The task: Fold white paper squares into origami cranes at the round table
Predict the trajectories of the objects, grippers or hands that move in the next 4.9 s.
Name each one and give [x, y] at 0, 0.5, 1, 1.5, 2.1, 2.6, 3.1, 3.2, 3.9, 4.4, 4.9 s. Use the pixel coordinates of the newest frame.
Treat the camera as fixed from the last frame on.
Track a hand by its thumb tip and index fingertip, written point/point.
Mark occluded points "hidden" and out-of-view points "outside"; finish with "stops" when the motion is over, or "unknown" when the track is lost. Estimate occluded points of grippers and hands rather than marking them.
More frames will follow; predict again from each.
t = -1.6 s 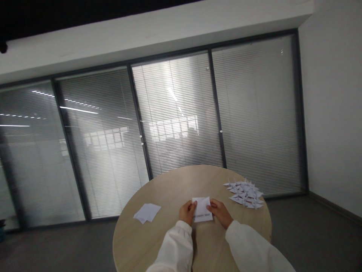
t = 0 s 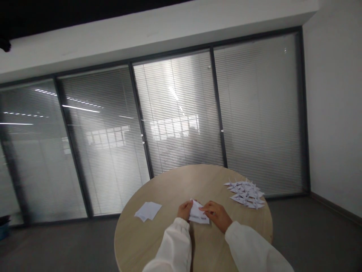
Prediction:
white paper square with printed text: [199, 214] [198, 215] [198, 216] [201, 216] [201, 217] [202, 218] [202, 219] stops
left hand: [193, 200]/[196, 203] [193, 201]/[196, 203] [197, 203]/[197, 205] [201, 205]/[198, 205] [200, 204]/[201, 206] [201, 204]/[201, 207] [200, 202]/[201, 206] [199, 202]/[201, 206] [195, 199]/[197, 209] [202, 206]/[200, 207] [202, 207]/[200, 208]
right hand: [204, 212]/[200, 210] [204, 213]/[199, 212] [203, 215]/[199, 213] [203, 210]/[203, 213] [203, 213]/[206, 218] stops

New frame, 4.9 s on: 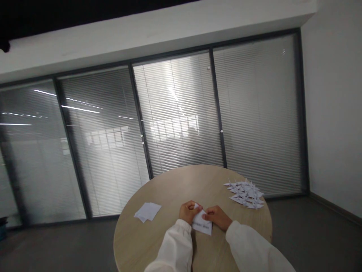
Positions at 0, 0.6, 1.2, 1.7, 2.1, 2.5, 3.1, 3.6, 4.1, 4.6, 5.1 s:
left hand: [203, 207]/[200, 208] [202, 207]/[200, 208] [202, 206]/[199, 207] [201, 205]/[199, 206] [201, 206]/[199, 206] [203, 210]/[200, 208] [200, 204]/[200, 207] [196, 200]/[200, 208] [197, 201]/[201, 209] [201, 205]/[205, 210] [195, 200]/[199, 207]

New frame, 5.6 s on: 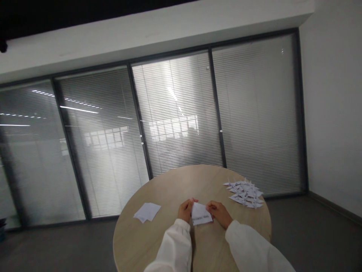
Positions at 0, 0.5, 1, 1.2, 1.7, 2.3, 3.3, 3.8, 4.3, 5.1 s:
white paper square with printed text: [201, 214] [206, 223] [197, 207] [198, 206] [200, 207] [202, 209] [202, 211] [203, 210] [206, 208] [206, 206]
left hand: [194, 199]/[198, 204] [205, 213]/[204, 216] [196, 202]/[194, 207] [195, 202]/[193, 207] [201, 208]/[201, 209] [202, 208]/[205, 212] [204, 210]/[206, 215] [204, 210]/[206, 216] [207, 213]/[207, 214] [207, 218]/[206, 216]
right hand: [206, 207]/[208, 211] [206, 207]/[208, 211] [206, 211]/[201, 206] [204, 214]/[201, 211] [205, 209]/[206, 211] [205, 210]/[208, 210] [205, 211]/[208, 211] [205, 211]/[208, 206] unknown

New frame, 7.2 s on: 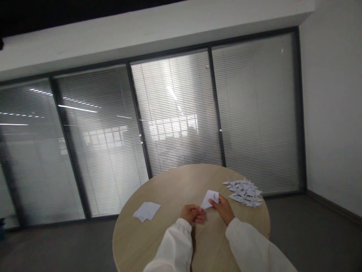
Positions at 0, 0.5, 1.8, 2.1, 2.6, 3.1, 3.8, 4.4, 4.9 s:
white paper square with printed text: [210, 199] [209, 201] [202, 204] [203, 205] [202, 204] stops
right hand: [210, 199]/[210, 199] [209, 201]/[210, 199] [205, 210]/[204, 205] [205, 209]/[207, 207] [206, 206]/[208, 204] [208, 203]/[208, 202] [207, 205]/[206, 199] [206, 207]/[208, 200] [206, 206]/[208, 197]

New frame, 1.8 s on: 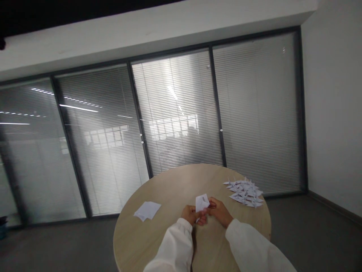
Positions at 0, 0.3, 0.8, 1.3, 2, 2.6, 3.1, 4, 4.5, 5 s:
white paper square with printed text: [202, 204] [203, 205] [202, 204] [201, 203] [200, 203] [201, 203] [202, 202] [205, 199] [207, 197] [207, 197]
left hand: [206, 212]/[205, 217] [207, 213]/[205, 216] [206, 212]/[205, 215] [206, 211]/[204, 214] [205, 211]/[203, 213] [207, 210]/[205, 212] [205, 209]/[202, 213] [203, 206]/[201, 214] [204, 207]/[201, 213] [202, 204]/[200, 211]
right hand: [204, 210]/[204, 205] [205, 209]/[206, 207] [206, 206]/[208, 204] [207, 203]/[208, 202] [206, 205]/[206, 199] [206, 207]/[208, 200] [206, 206]/[208, 197] stops

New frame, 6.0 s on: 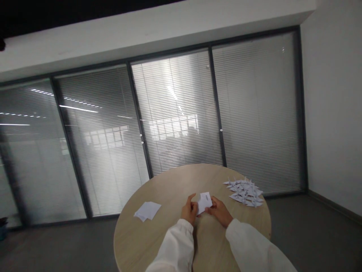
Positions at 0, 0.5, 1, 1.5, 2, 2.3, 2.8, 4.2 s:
white paper square with printed text: [204, 202] [203, 206] [202, 206] [202, 206] [203, 204] [201, 204] [203, 200] [201, 212]
left hand: [198, 204]/[195, 195] [200, 204]/[198, 207] [199, 205]/[197, 206] [199, 204]/[197, 206] [199, 204]/[196, 202] [197, 201]/[196, 203] [199, 202]/[198, 206] [199, 203]/[199, 207]

